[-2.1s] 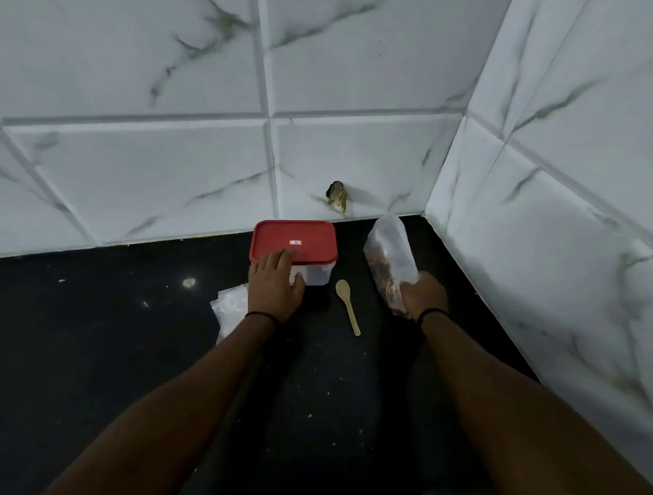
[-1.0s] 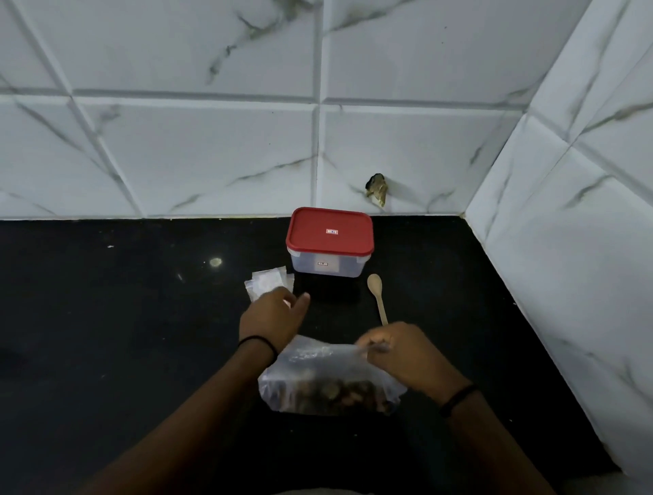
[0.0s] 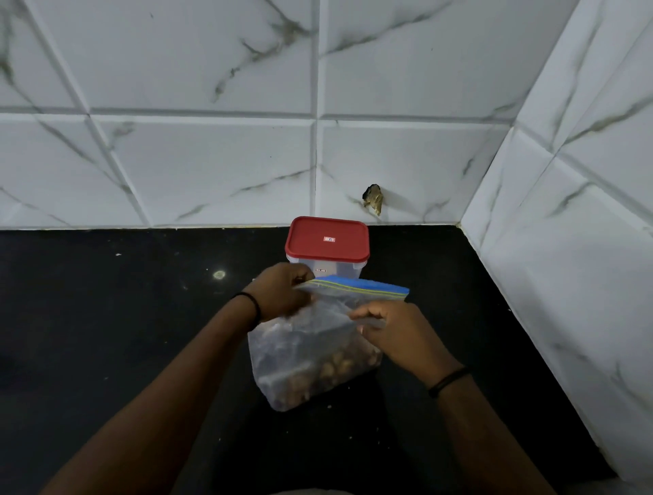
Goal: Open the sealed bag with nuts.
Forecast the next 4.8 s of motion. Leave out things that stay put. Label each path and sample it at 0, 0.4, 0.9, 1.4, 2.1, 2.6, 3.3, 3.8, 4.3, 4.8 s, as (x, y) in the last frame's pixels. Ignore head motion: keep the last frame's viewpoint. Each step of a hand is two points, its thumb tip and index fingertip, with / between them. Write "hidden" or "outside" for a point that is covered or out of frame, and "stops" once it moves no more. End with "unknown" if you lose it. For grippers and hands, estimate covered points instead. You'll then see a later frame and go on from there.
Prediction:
clear zip bag of nuts: (316, 342) (338, 324) (328, 308) (328, 311) (334, 320) (332, 317) (331, 306) (327, 307) (319, 310) (329, 311)
left hand: (311, 296)/(309, 294) (339, 283)/(337, 274) (333, 285)/(324, 305) (270, 270)/(276, 272) (297, 252)/(306, 269) (298, 349)/(279, 356) (279, 262)/(291, 262) (271, 260)/(258, 269) (263, 260)/(263, 265) (299, 237)/(304, 243)
right hand: (359, 327)/(347, 316) (369, 287)/(369, 272) (333, 302)/(334, 303) (393, 287)/(376, 286) (364, 252)/(365, 252) (369, 251)/(378, 261) (391, 270)/(379, 272) (387, 274)/(382, 280) (356, 273)/(363, 273) (343, 278)/(355, 293)

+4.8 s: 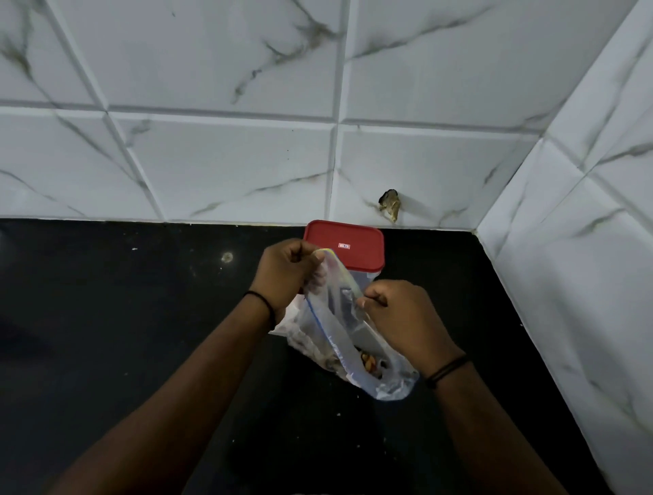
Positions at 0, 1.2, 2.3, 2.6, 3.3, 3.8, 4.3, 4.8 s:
clear zip bag of nuts: (345, 332) (347, 329) (355, 320) (352, 320) (355, 319) (349, 309) (353, 312) (359, 313)
left hand: (318, 255)/(322, 262) (286, 279)/(303, 278) (326, 289)/(301, 314) (322, 308)/(326, 313) (327, 279)/(321, 279) (300, 255)/(305, 258) (335, 253)/(335, 254) (349, 284)/(353, 295)
right hand: (361, 299)/(372, 314) (422, 305)/(403, 309) (411, 275)/(405, 281) (390, 281)/(387, 291) (425, 300)/(406, 309) (404, 301)/(406, 318) (371, 286)/(381, 298) (366, 285)/(367, 296)

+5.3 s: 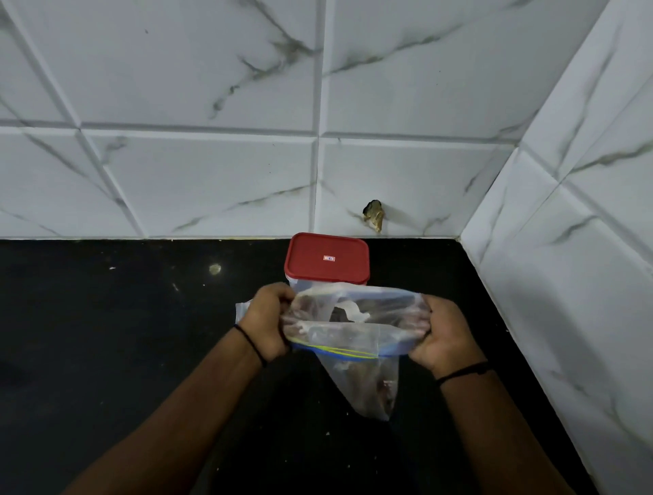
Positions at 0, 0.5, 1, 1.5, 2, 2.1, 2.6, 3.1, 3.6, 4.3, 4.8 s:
clear zip bag of nuts: (355, 340) (348, 350) (360, 350) (363, 349) (347, 336) (343, 333) (340, 328) (346, 332) (357, 352) (356, 344) (345, 347)
left hand: (298, 302)/(304, 307) (323, 294)/(321, 301) (338, 335)/(317, 365) (351, 357)/(345, 371) (316, 323)/(323, 323) (309, 311)/(318, 310) (307, 303)/(319, 304) (299, 283)/(305, 289) (332, 276)/(324, 284) (335, 311)/(341, 307) (299, 295)/(291, 300)
right hand: (403, 307)/(427, 307) (401, 305)/(395, 308) (384, 293)/(380, 295) (376, 287)/(370, 286) (384, 292)/(383, 298) (383, 298)/(382, 301) (375, 295)/(370, 299) (403, 323)/(394, 332) (358, 319)/(368, 329) (363, 296)/(362, 309) (407, 315)/(404, 319)

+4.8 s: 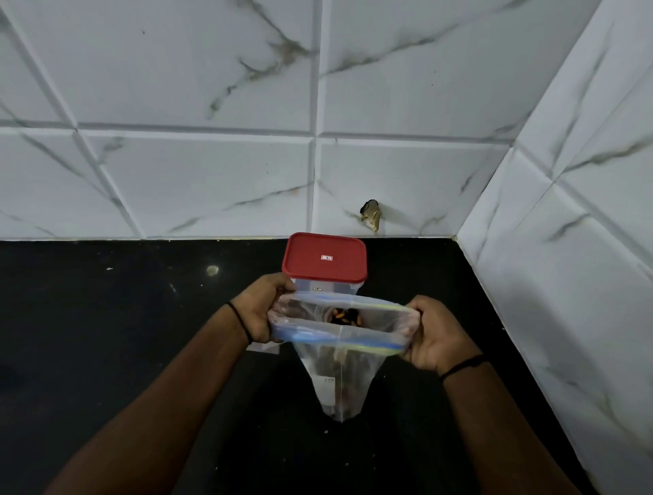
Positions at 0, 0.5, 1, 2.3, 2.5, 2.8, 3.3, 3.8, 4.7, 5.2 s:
clear zip bag of nuts: (343, 345) (345, 339) (344, 343) (343, 315) (344, 320) (347, 332) (342, 337) (339, 335) (341, 332) (344, 342)
left hand: (297, 293)/(289, 299) (328, 277)/(322, 284) (326, 264)/(303, 270) (279, 292)/(298, 287) (283, 281)/(285, 283) (306, 285)/(305, 286) (305, 271)/(308, 280) (326, 328)/(322, 327) (305, 307)/(317, 312) (312, 303)/(307, 306)
right hand: (404, 313)/(401, 316) (399, 329)/(403, 345) (368, 299)/(371, 310) (404, 294)/(395, 299) (398, 311)/(386, 317) (393, 342)/(394, 350) (345, 314)/(357, 332) (348, 307)/(353, 323) (390, 327)/(375, 326) (398, 335)/(383, 353)

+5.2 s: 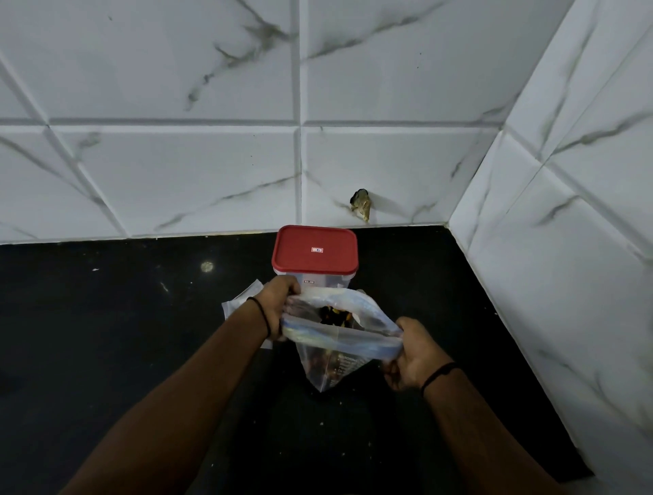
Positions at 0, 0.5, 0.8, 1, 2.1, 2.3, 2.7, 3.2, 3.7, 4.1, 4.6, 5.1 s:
left hand: (302, 297)/(298, 299) (309, 293)/(305, 296) (336, 274)/(328, 282) (317, 290)/(294, 299) (306, 331)/(315, 334) (290, 322)/(298, 326) (302, 309)/(311, 314) (286, 297)/(299, 304) (316, 288)/(316, 296) (316, 303)/(306, 320) (304, 328)/(315, 333) (288, 312)/(300, 315)
right hand: (391, 325)/(376, 343) (355, 295)/(352, 287) (357, 301)/(368, 314) (364, 305)/(372, 314) (368, 314)/(371, 315) (376, 312)/(377, 315) (362, 306)/(361, 306) (390, 321)/(377, 335) (350, 317)/(354, 332) (352, 309)/(360, 324) (366, 327)/(356, 332) (390, 326)/(378, 331)

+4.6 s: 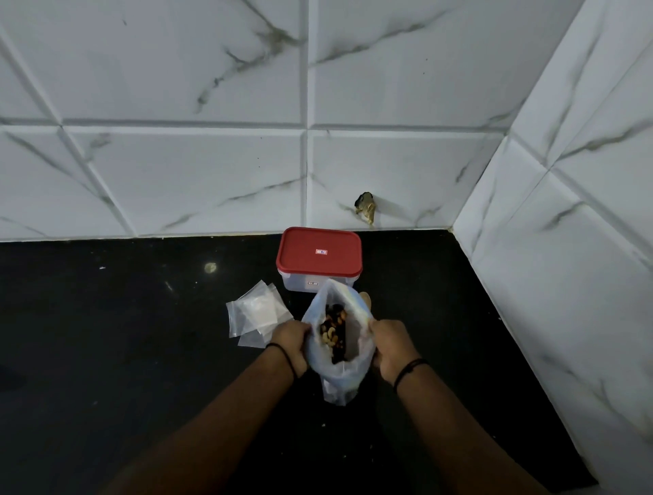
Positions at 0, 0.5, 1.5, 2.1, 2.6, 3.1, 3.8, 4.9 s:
clear zip bag of nuts: (339, 339) (338, 338) (330, 347) (329, 341) (323, 339) (335, 328) (335, 341) (343, 344)
left hand: (307, 330)/(318, 335) (292, 313)/(303, 316) (313, 294)/(294, 309) (303, 330)/(296, 335) (288, 315)/(293, 322) (282, 306)/(296, 312) (315, 284)/(316, 292) (314, 322)/(325, 328)
right hand: (369, 330)/(359, 334) (393, 329)/(381, 333) (362, 314)/(366, 329) (366, 324)/(367, 331) (362, 338)/(353, 333) (396, 327)/(375, 325) (340, 325)/(350, 343) (372, 345)/(358, 344)

